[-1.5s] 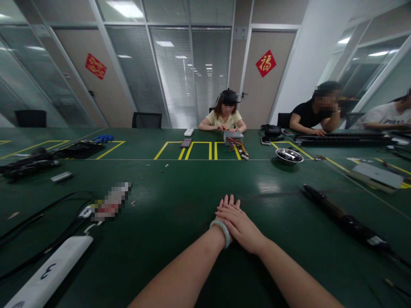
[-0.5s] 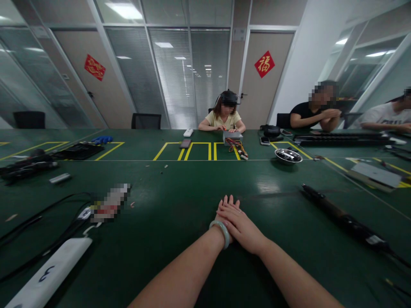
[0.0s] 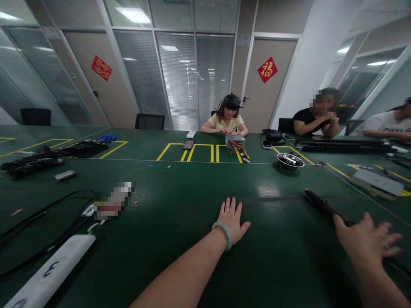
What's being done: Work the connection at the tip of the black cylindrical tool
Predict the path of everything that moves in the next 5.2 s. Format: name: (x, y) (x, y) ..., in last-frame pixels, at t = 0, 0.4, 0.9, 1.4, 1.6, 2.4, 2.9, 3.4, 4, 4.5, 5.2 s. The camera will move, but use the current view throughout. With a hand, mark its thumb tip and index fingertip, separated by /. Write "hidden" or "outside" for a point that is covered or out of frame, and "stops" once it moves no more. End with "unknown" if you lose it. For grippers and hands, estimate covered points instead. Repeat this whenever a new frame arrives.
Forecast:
black corded electric screwdriver: (338, 217) (338, 217) (340, 216) (257, 207) (227, 209) (221, 214) (222, 214) (226, 214) (228, 215) (228, 216) (227, 212)
left hand: (250, 222)/(241, 203) (250, 223)/(242, 204) (250, 222)/(242, 202) (264, 228)/(261, 202) (260, 221)/(259, 200) (252, 224)/(255, 214) (250, 222)/(254, 215) (252, 221)/(251, 215) (253, 220)/(254, 216) stops

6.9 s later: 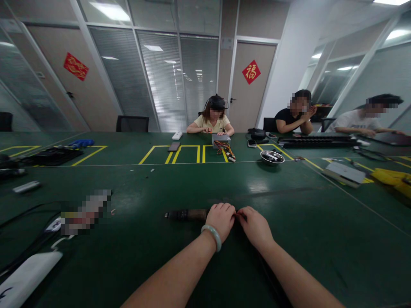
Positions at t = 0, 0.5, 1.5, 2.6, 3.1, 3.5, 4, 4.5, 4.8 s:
black corded electric screwdriver: (202, 215) (202, 215) hidden (333, 219) (333, 219) (333, 219) (333, 219) (333, 217) (333, 216)
left hand: (234, 217)/(234, 215) (235, 219)/(239, 212) (235, 223)/(231, 206) (227, 219)/(232, 206) unknown

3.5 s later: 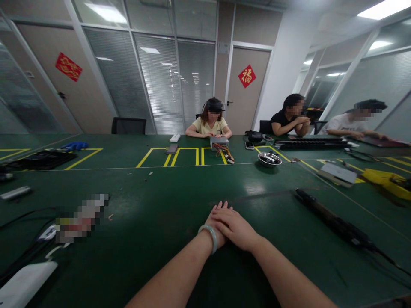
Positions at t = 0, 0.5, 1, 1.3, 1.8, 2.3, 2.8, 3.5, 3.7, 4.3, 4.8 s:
black corded electric screwdriver: (333, 220) (333, 220) (330, 216) (331, 215) (270, 210) (199, 217) (197, 216) (198, 215) (199, 215) (201, 213) (202, 217)
left hand: (233, 213)/(233, 210) (236, 224)/(233, 208) unknown
right hand: (219, 224)/(211, 218) (334, 220)/(352, 215) (338, 227)/(353, 224) (338, 227)/(352, 226) (282, 223)/(283, 208) (220, 219)/(216, 211) (252, 242)/(250, 237) (233, 228)/(236, 228) (235, 219)/(238, 218) (239, 218)/(240, 219) (238, 221)/(239, 221)

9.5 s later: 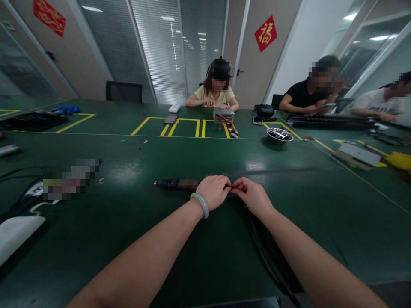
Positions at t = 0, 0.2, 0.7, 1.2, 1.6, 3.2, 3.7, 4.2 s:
black corded electric screwdriver: (193, 185) (193, 185) (192, 184) (192, 186) (229, 181) (338, 193) stops
left hand: (230, 188)/(229, 187) (231, 188)/(230, 188) (231, 187)/(229, 188) (231, 184)/(235, 179) (229, 187)/(237, 183) unknown
right hand: (234, 191)/(234, 188) (234, 192)/(234, 188) (236, 190)/(237, 193) (236, 189)/(237, 192) (263, 182)/(265, 185) (206, 194)/(198, 189) (214, 191)/(208, 182) (323, 193)/(345, 189)

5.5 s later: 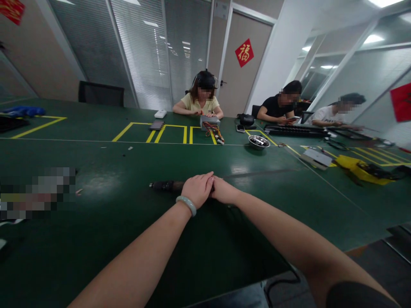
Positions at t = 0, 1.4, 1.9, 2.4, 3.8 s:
left hand: (214, 180)/(215, 174) (220, 193)/(219, 189) stops

